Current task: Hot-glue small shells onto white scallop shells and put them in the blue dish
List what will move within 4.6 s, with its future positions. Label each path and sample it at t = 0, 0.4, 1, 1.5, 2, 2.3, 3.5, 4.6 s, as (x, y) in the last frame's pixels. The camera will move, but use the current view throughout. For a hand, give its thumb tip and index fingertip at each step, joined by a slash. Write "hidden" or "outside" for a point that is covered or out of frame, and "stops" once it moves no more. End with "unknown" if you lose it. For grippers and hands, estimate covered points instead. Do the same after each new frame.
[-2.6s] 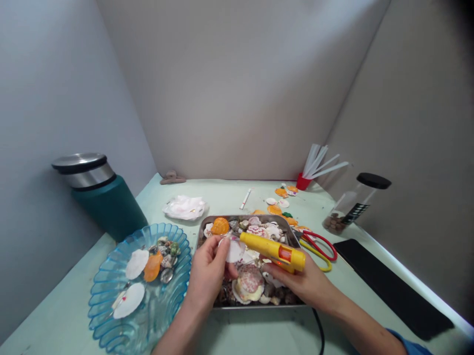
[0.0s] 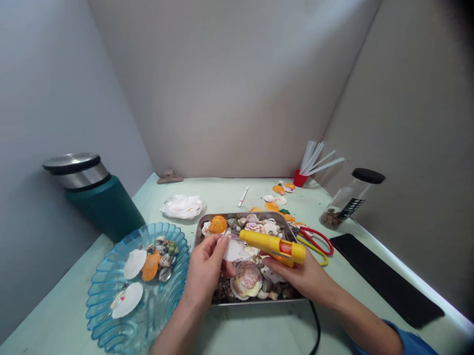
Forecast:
white scallop shell: (233, 249) (232, 247) (235, 249) (237, 252) (232, 249) (234, 250) (239, 251) (251, 262)
yellow hot glue gun: (273, 246) (274, 243) (275, 242) (275, 242) (276, 244) (273, 242) (280, 231) (280, 229)
left hand: (230, 236)/(231, 247) (227, 235)/(229, 243) (232, 237)/(232, 249) (236, 240)/(235, 251) (231, 236)/(230, 245) (233, 237)/(232, 246) (236, 239)/(236, 245) (251, 250)/(251, 265)
right hand: (264, 261)/(258, 255) (266, 260)/(260, 249) (266, 260)/(261, 255) (266, 260)/(260, 253) (266, 261)/(260, 253) (265, 260)/(259, 252) (268, 251)/(266, 242) (262, 249)/(266, 249)

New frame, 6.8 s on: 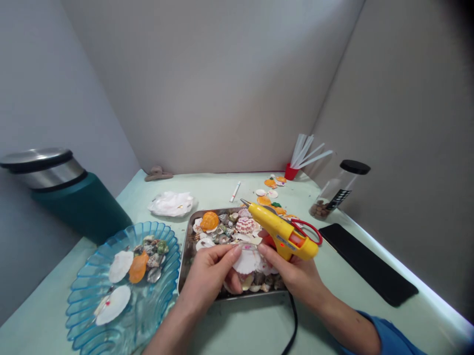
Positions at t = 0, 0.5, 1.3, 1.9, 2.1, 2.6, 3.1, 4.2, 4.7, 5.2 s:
yellow hot glue gun: (280, 230) (279, 228) (271, 230) (270, 225) (270, 225) (270, 226) (271, 227) (272, 229) (276, 241) (277, 246)
right hand: (261, 246)/(260, 240) (260, 244)/(260, 237) (255, 248)/(254, 239) (256, 248)/(255, 240) (256, 248)/(254, 240) (255, 249)/(255, 240) (254, 249)/(255, 241) (256, 251)/(257, 245) (261, 254)/(261, 252) (261, 253)/(261, 253)

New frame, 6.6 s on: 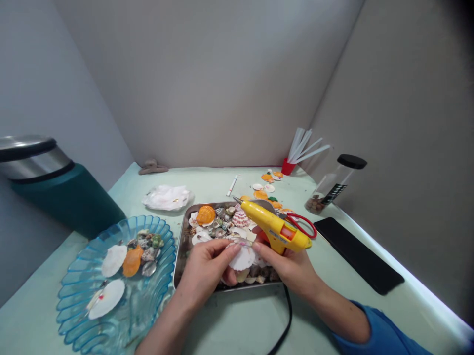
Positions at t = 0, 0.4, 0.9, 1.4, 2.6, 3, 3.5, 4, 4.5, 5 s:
white scallop shell: (241, 255) (242, 254) (242, 253) (226, 239) (221, 238) (218, 236) (219, 236) (219, 236) (225, 241) (224, 241)
yellow hot glue gun: (273, 224) (272, 223) (272, 222) (262, 231) (252, 247) (252, 249) (253, 248) (254, 248) (253, 251) (253, 252)
left hand: (243, 244)/(242, 260) (242, 244)/(242, 261) (242, 245)/(243, 260) (222, 229)/(227, 234) (217, 228)/(220, 231) (213, 226)/(216, 230) (214, 226)/(217, 230) (215, 227)/(218, 231) (221, 230)/(225, 234) (221, 229)/(225, 233)
right hand: (256, 244)/(256, 240) (256, 243)/(255, 238) (255, 242)/(255, 239) (253, 246)/(251, 241) (255, 256)/(250, 252) (255, 254)/(252, 252) (257, 253)/(253, 252) (257, 253)/(254, 251) (254, 253)/(250, 252) (254, 257)/(251, 255)

